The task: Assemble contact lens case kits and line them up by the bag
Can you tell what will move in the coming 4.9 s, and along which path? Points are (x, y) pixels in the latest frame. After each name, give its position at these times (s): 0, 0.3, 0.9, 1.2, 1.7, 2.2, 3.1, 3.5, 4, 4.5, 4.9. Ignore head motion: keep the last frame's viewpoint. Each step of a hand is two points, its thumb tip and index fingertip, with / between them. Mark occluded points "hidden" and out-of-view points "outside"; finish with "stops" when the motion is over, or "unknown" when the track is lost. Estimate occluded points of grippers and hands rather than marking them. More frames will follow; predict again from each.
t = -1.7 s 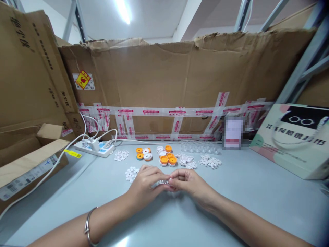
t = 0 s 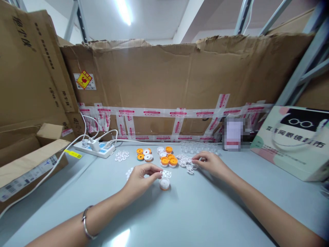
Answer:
white lens holder stem: (166, 174) (167, 174) (168, 174) (168, 174) (167, 175) (166, 176) (168, 184) (169, 188) (169, 184) stops
white lens basket clip: (195, 162) (190, 159) (176, 163) (170, 171) (169, 174) (167, 175) (169, 184) (171, 189) (170, 185) stops
left hand: (161, 173)/(163, 174) (162, 174)/(163, 175) (163, 174)/(164, 175) (165, 176)/(166, 176) (164, 174)/(165, 176) (165, 175)/(165, 177) (167, 184)/(167, 184) (167, 187)/(169, 187) (165, 183)/(167, 184) (167, 185)/(165, 187) (167, 184)/(165, 188)
right hand: (193, 160)/(193, 163) (190, 158)/(189, 160) (179, 165)/(177, 163) (173, 175)/(170, 172) (174, 179)/(170, 176) (176, 181)/(169, 178) (178, 191)/(170, 188) (179, 199)/(173, 193) (179, 192)/(172, 188) (180, 191)/(170, 186) (181, 191)/(169, 185)

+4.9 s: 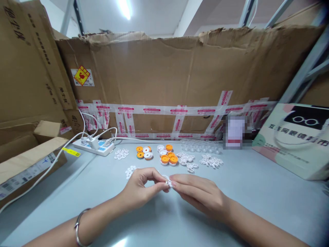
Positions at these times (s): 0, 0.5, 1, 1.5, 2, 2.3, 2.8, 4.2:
white and orange lens case base: hidden hidden hidden (164, 183) (164, 184) (164, 184) (164, 184) (161, 170)
white lens holder stem: (169, 183) (169, 184) (171, 182) (170, 174) (164, 179) (164, 181) (163, 182) (160, 164)
white lens basket clip: (170, 183) (171, 184) (173, 182) (170, 174) hidden hidden hidden hidden
left hand: (168, 185)/(166, 188) (169, 185)/(167, 188) (170, 182)/(165, 184) (165, 190)/(165, 174) (167, 190)/(166, 182) (167, 190)/(166, 184) (166, 190)/(166, 185) (165, 177)/(159, 164)
right hand: (182, 192)/(170, 186) (182, 194)/(172, 187) (177, 187)/(171, 179) (171, 174)/(169, 173) (166, 179)/(162, 179) (165, 180)/(162, 182) (164, 182)/(162, 184) (221, 145)/(231, 145)

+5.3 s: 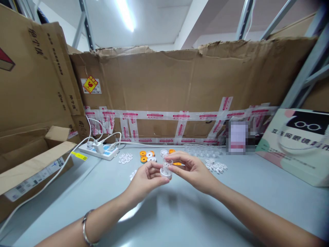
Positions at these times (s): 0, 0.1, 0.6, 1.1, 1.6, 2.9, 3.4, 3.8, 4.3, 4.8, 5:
white and orange lens case base: (166, 174) (166, 174) (166, 175) (168, 177) (165, 175) (166, 178) stops
clear plastic cup: (168, 163) (168, 164) (167, 164) (168, 167) (165, 166) (165, 169) (167, 171) stops
left hand: (170, 179)/(163, 170) (170, 179)/(163, 169) (170, 180)/(163, 171) (170, 182)/(165, 174) (170, 179)/(163, 173) (171, 182)/(163, 174) (170, 185)/(162, 177) (170, 186)/(163, 178) (172, 187)/(165, 178) (173, 183)/(167, 177) (172, 184)/(165, 177)
right hand: (170, 167)/(164, 161) (169, 168)/(164, 162) (169, 169)/(167, 164) (170, 168)/(169, 164) (172, 159)/(168, 164) (168, 165)/(168, 166) (171, 166)/(169, 166) (172, 169)/(173, 170) (173, 170)/(174, 170) (173, 168)/(174, 170) (170, 168)/(171, 169)

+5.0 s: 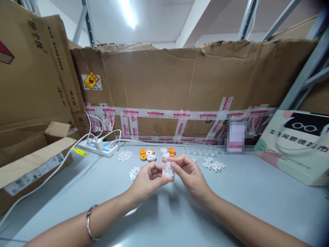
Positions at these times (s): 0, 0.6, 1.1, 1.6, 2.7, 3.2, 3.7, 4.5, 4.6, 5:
white and orange lens case base: (168, 176) (168, 176) (165, 167) (162, 179) (167, 173) (166, 173) (167, 174) (167, 179) (167, 179) (168, 175)
white lens holder stem: (168, 169) (166, 164) (165, 160) (162, 171) (165, 168) (164, 167) (165, 168) stops
clear plastic cup: (168, 167) (168, 168) (165, 157) (161, 168) (163, 166) (163, 163) (163, 163) (166, 167) stops
left hand: (173, 179)/(166, 173) (174, 180)/(164, 173) (166, 168)/(163, 162) (161, 165)/(167, 158) (166, 166)/(161, 162) (156, 160)/(163, 158) (165, 164)/(163, 159) (165, 166)/(166, 161) (165, 166)/(164, 161) (168, 165)/(163, 163)
right hand: (171, 164)/(173, 165) (170, 164)/(172, 165) (171, 165)/(164, 163) (166, 176)/(158, 169) (168, 175)/(160, 166) (168, 174)/(161, 166) (167, 178)/(160, 168) (171, 176)/(162, 172) (170, 175)/(162, 173) (169, 176)/(161, 168)

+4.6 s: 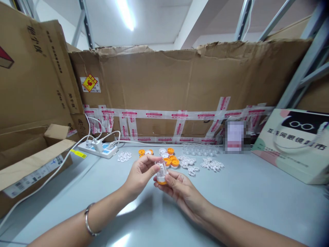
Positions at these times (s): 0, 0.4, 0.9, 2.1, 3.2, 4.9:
left hand: (160, 166)/(160, 162) (163, 165)/(159, 163) (163, 170)/(164, 162) (165, 172)/(164, 158) (168, 173)/(167, 168) (146, 152)/(147, 148)
right hand: (165, 175)/(157, 173) (164, 176)/(157, 168) (167, 176)/(158, 175) (169, 173)/(161, 172) (170, 173)/(164, 169) (250, 148)/(262, 149)

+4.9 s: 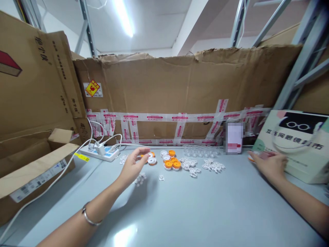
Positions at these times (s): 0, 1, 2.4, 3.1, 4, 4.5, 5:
orange round lid: (147, 160) (147, 160) (147, 160) (165, 166) (177, 190) stops
left hand: (149, 153)/(150, 150) (132, 158)/(134, 160) (141, 162)/(145, 160) (160, 168)/(161, 170) (171, 188)/(175, 194) (121, 174)/(125, 175) (119, 173)/(123, 174)
right hand: (249, 149)/(261, 149) (192, 174)/(202, 187) (191, 174)/(201, 188) stops

